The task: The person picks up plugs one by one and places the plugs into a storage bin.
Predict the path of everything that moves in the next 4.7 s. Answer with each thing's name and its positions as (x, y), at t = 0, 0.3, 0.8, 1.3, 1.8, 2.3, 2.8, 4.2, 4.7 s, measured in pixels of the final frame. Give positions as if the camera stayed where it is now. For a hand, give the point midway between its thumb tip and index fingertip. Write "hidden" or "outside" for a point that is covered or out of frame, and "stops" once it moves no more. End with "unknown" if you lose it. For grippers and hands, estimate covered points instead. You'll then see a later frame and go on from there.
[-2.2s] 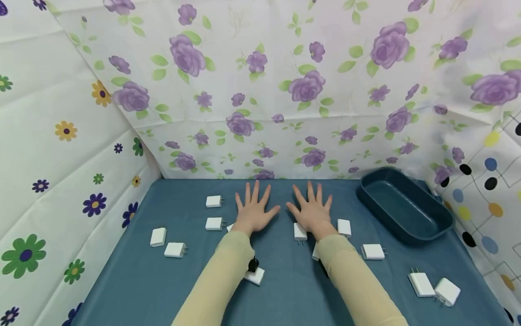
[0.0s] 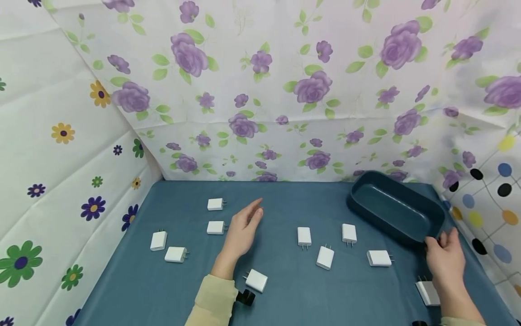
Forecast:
dark teal storage bin: (396, 208) (378, 203) (345, 199) (308, 196) (288, 205) (290, 210) stops
white plug: (325, 257) (325, 257) (325, 257) (325, 257) (325, 257) (325, 257) (325, 257) (317, 251) (279, 210)
left hand: (259, 203) (260, 202) (260, 202) (256, 202) (249, 206) stops
right hand: (436, 228) (415, 215) (379, 205) (341, 195) (322, 200) (325, 208) (323, 248) (308, 248) (275, 206)

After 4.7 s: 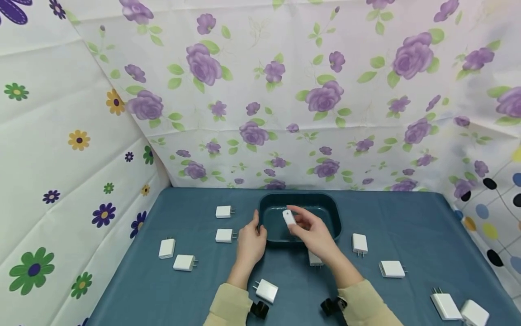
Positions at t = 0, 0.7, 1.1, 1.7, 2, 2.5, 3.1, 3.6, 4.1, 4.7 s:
white plug: (289, 218) (276, 212) (275, 215) (273, 216) stops
right hand: (284, 214) (271, 207) stops

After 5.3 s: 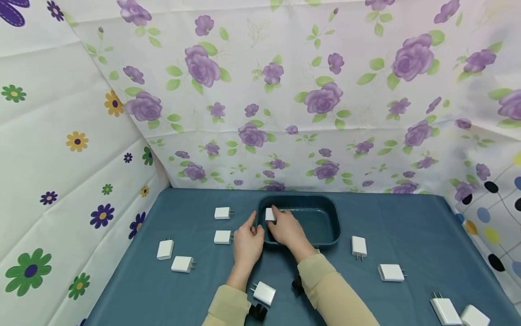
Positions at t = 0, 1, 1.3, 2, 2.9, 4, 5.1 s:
right hand: (267, 212) (268, 210) (270, 207) (334, 206) (347, 231) (349, 231) (354, 229)

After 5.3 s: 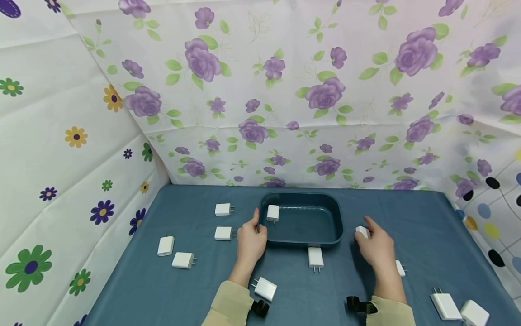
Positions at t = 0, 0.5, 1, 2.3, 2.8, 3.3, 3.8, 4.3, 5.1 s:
white plug: (362, 233) (365, 218) (345, 213) (295, 212) (289, 214) (287, 214) (287, 213) (285, 212) (283, 212)
right hand: (356, 221) (364, 210) (345, 203) (291, 208) (285, 210) (285, 210) (284, 211) (281, 209) (278, 210)

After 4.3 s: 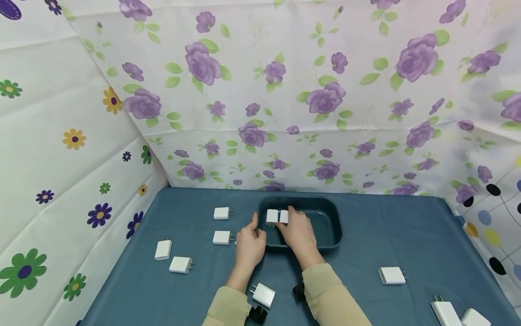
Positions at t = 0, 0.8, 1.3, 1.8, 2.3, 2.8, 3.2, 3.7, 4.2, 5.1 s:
right hand: (280, 213) (277, 214) (281, 205) (323, 206) (365, 230) (322, 257) (315, 264) (309, 263) stops

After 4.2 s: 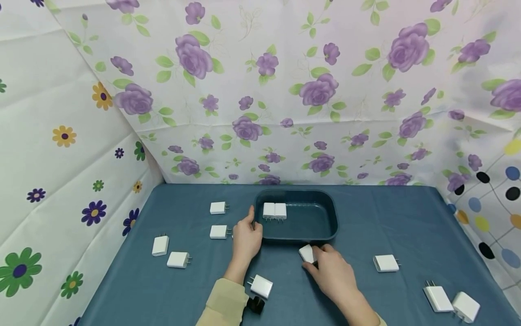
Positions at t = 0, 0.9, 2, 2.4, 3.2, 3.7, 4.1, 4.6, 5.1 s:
white plug: (307, 254) (308, 260) (309, 261) (309, 261) (311, 262) (311, 262) (311, 262) (307, 264) (294, 219)
right hand: (303, 255) (302, 256) (301, 257) (301, 257) (301, 259) (301, 259) (301, 259) (297, 262) (287, 215)

